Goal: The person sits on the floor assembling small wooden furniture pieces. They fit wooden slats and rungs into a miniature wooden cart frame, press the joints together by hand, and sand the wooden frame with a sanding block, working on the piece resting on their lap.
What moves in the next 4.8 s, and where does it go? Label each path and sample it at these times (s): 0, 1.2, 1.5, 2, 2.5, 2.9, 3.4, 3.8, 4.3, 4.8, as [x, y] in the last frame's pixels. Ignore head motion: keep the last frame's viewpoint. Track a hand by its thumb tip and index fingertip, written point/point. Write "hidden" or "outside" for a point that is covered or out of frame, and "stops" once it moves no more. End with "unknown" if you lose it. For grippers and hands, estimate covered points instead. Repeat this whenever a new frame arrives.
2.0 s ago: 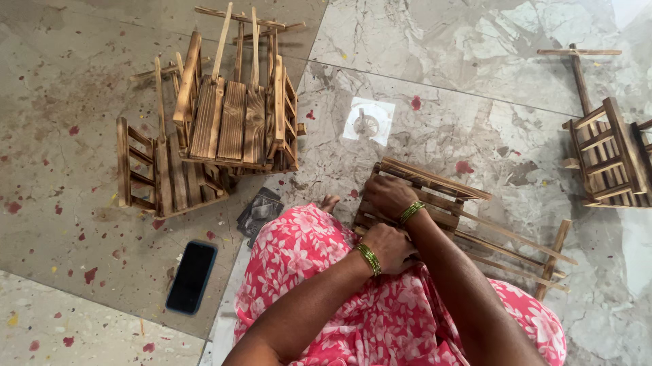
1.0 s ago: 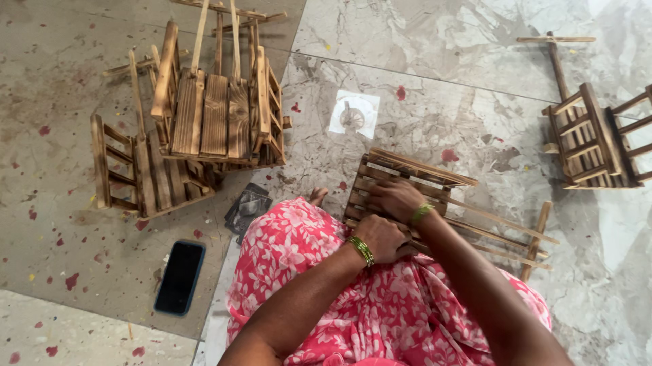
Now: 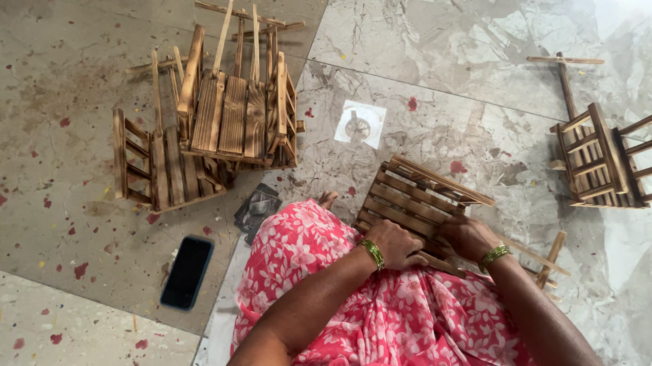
miniature wooden cart: [424, 211] [427, 213] [418, 212] [435, 209] [426, 211] [411, 194] [406, 190] stops
small dark sandpaper piece: hidden [465, 203] hidden hidden hidden [468, 220] hidden hidden hidden [492, 219]
left hand: [426, 265]/[407, 252] [423, 261]/[406, 250] [371, 221]/[383, 219] [363, 228]/[382, 228] [366, 216]/[376, 218] [348, 170]/[359, 163] [401, 221]/[414, 212] [398, 226]/[415, 225] [399, 229]/[415, 227] [406, 227]/[417, 221]
right hand: [443, 235]/[437, 233] [454, 220]/[451, 215] [429, 205]/[417, 201] [376, 225]/[373, 216] [442, 235]/[434, 233] [468, 221]/[470, 215] [480, 219]/[481, 219] [456, 205]/[452, 206] [485, 224]/[489, 226] [488, 221]/[491, 219]

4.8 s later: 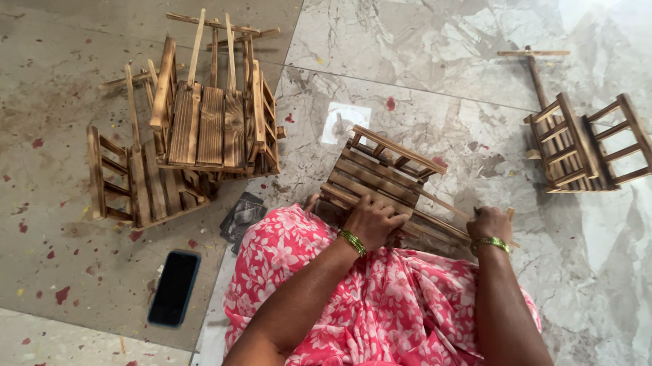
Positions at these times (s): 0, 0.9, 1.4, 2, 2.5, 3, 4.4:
small dark sandpaper piece: [477, 211] [463, 206] [455, 203] [445, 201] [459, 202] [472, 201] [418, 204]
right hand: [473, 213]/[476, 211] [445, 203]/[442, 198] [450, 202]/[448, 200] [444, 201]/[440, 198] [454, 201]/[455, 198] [470, 205]/[468, 194] [416, 202]/[415, 198]

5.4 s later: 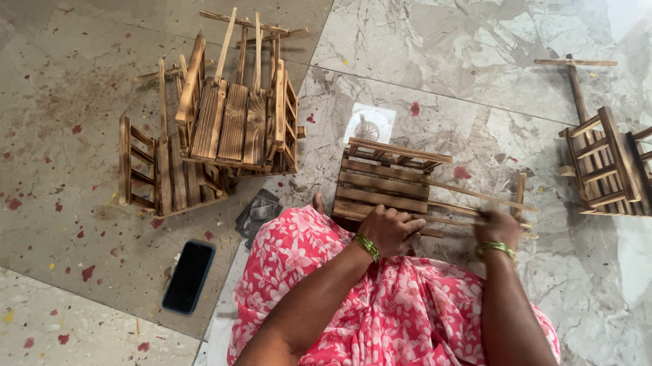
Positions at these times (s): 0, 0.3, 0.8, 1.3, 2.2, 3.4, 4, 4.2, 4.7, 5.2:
small dark sandpaper piece: [483, 215] [457, 207] [434, 212] [457, 213] [479, 209] [479, 210] [475, 211] [498, 218] [501, 219] [483, 212]
right hand: [475, 213]/[478, 208] [455, 207]/[459, 204] [433, 213]/[434, 207] [457, 215]/[457, 216] [477, 210]/[476, 203] [476, 216]/[478, 209] [472, 211]/[474, 206] [488, 221]/[493, 218] [492, 220]/[498, 213] [475, 215]/[484, 208]

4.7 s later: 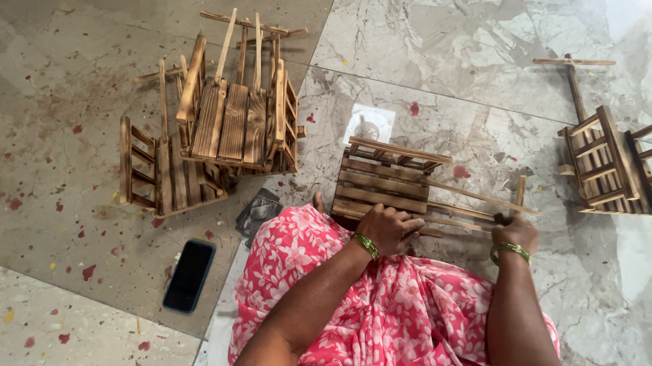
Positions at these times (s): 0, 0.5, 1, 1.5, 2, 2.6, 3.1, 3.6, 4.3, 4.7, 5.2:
miniature wooden cart: [403, 188] [404, 188] [402, 188] [402, 190] [402, 190] [403, 190] [404, 189] [400, 193] [403, 205] stops
small dark sandpaper piece: [500, 219] [483, 212] [436, 212] [451, 214] [480, 217] [483, 217] [509, 218] [462, 209] [522, 225] [460, 208] [455, 205]
left hand: [418, 237]/[420, 223] [416, 237]/[419, 224] [415, 236]/[419, 223] [417, 237]/[420, 224] [417, 237]/[420, 223] [416, 237]/[419, 224] [420, 237]/[420, 224] [412, 242]/[421, 227] [415, 264]/[404, 249] stops
right hand: [492, 219]/[497, 213] [475, 215]/[483, 208] [435, 215]/[440, 208] [444, 220]/[447, 216] [470, 215]/[476, 217] [472, 214]/[481, 215] [503, 218]/[510, 215] [461, 209]/[467, 204] [517, 230]/[523, 229] [461, 207]/[464, 204] [455, 206]/[457, 207]

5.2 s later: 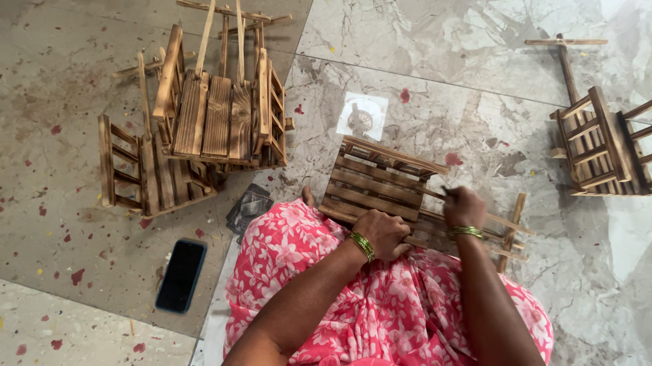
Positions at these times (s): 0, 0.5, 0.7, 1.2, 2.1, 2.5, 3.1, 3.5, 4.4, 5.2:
miniature wooden cart: [394, 193] [395, 193] [396, 194] [395, 194] [396, 194] [395, 194] [394, 195] [389, 170] [364, 125] [360, 123]
small dark sandpaper piece: [448, 192] [468, 197] [441, 189] [445, 191] [514, 207] [438, 189] [429, 191] [540, 202] [431, 215] [465, 205]
left hand: [408, 251]/[398, 237] [410, 251]/[398, 236] [408, 251]/[398, 237] [409, 251]/[397, 237] [408, 250]/[399, 236] [408, 250]/[399, 236] [409, 250]/[400, 235] [403, 203]/[404, 191] [349, 144]/[362, 125] [428, 230]/[413, 222]
right hand: [448, 193]/[451, 194] [469, 200]/[471, 201] [442, 188]/[444, 187] [445, 190]/[446, 193] [509, 208]/[514, 207] [440, 190]/[441, 186] [430, 191]/[434, 188] [538, 199]/[545, 201] [428, 219]/[432, 214] [461, 202]/[464, 200]

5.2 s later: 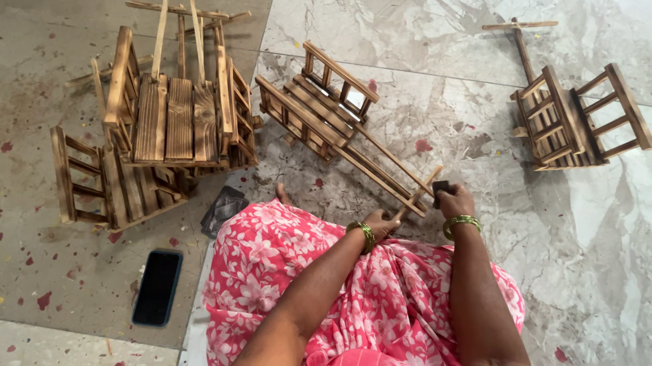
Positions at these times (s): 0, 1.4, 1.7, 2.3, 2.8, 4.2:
miniature wooden cart: [332, 118] [315, 115] stops
small dark sandpaper piece: [440, 190] [419, 184] [440, 181] [429, 178] stops
left hand: [407, 218]/[393, 211] [370, 211]/[368, 218] stops
right hand: [436, 187]/[440, 186] [422, 183]/[419, 179] [435, 181]/[434, 176] [424, 183]/[422, 177] [420, 183]/[418, 178] [419, 180]/[416, 174]

